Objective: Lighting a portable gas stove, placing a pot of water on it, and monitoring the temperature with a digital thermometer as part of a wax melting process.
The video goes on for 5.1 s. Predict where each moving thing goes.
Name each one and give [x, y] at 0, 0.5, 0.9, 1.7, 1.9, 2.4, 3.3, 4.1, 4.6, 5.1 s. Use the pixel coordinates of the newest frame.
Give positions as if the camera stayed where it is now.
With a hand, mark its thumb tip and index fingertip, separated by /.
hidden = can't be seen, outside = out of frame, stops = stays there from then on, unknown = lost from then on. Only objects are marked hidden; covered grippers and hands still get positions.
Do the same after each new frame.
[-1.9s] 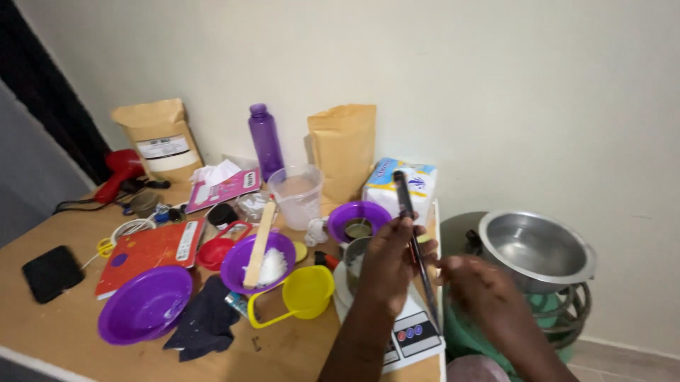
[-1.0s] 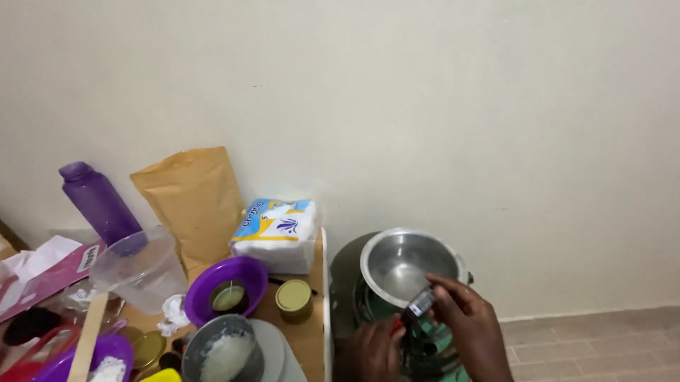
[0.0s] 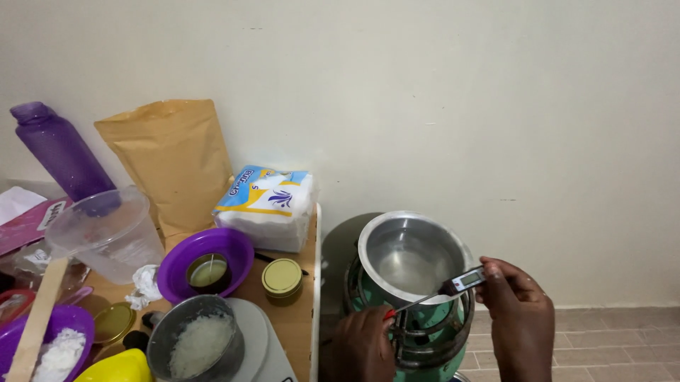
black digital probe thermometer: [455, 285] [487, 264] [469, 269] [451, 272] [457, 272] [459, 271] [446, 272] [454, 268] stops
small red and black lighter: [389, 315] [378, 311] [397, 323] [376, 301] [373, 298] [381, 300] stops
left hand: [385, 323]/[391, 310] [373, 316]/[382, 310] [401, 324]/[402, 316] [372, 277]/[370, 285] [389, 282]/[388, 297] [392, 287]/[395, 311] stops
right hand: [491, 266]/[482, 260] [530, 259]/[527, 256] [507, 259]/[506, 256] [479, 261]/[480, 256] [485, 260]/[488, 256] [488, 261]/[493, 255] [478, 263]/[479, 258] [487, 261]/[488, 255] [481, 266]/[488, 254] [482, 266]/[489, 253]

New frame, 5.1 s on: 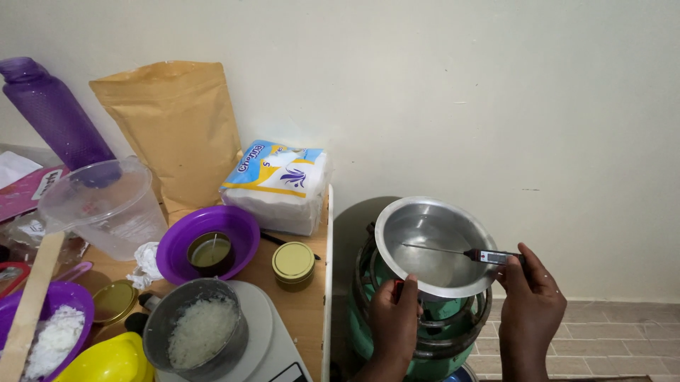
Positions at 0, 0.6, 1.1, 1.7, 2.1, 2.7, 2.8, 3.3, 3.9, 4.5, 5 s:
right hand: [513, 260]/[520, 246] [516, 260]/[515, 249] [510, 259]/[509, 248] stops

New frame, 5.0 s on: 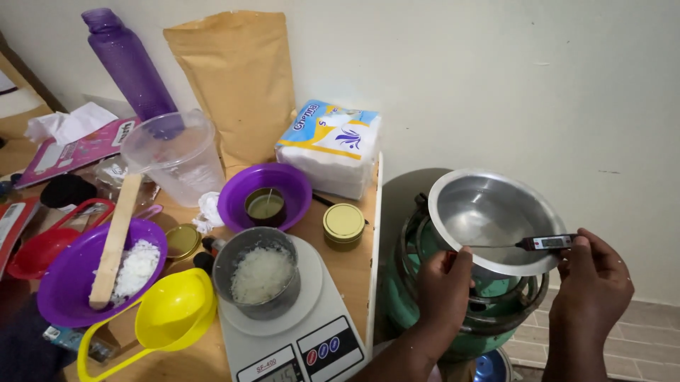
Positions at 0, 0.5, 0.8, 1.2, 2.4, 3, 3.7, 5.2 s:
left hand: [465, 249]/[469, 274] [465, 249]/[467, 275] [471, 251]/[465, 276] [490, 262]/[464, 280] stops

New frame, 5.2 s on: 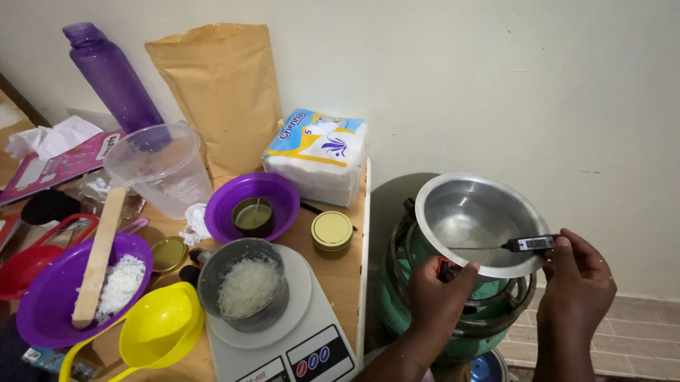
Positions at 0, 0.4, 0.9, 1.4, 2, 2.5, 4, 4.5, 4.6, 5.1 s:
small red and black lighter: [446, 271] [439, 269] [437, 269] [415, 255] [416, 258] [418, 254] [412, 249] stops
left hand: [475, 265]/[455, 284] [426, 251]/[455, 271] [425, 253]/[446, 275] [415, 257]/[427, 246] [413, 262]/[430, 256] [415, 258]/[423, 250] [413, 256]/[426, 267] [418, 259]/[419, 275] stops

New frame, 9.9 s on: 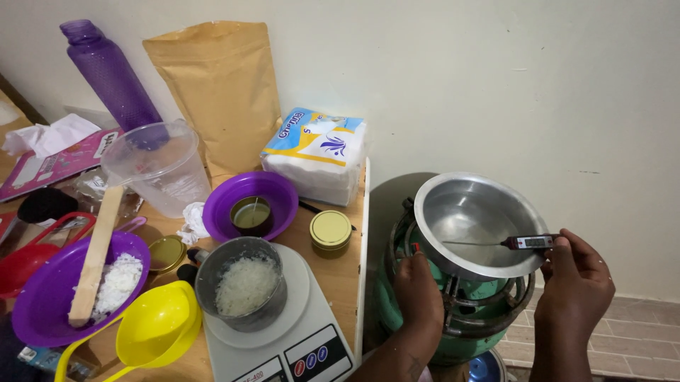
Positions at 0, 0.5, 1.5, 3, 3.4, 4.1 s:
black digital probe thermometer: [516, 243] [520, 238] [530, 230] [539, 240] [531, 241] [521, 243]
right hand: [561, 241]/[561, 233] [567, 242]/[569, 234] [574, 243]/[578, 239] [588, 251]/[589, 250] [576, 249]/[584, 246] [570, 245]/[574, 240]

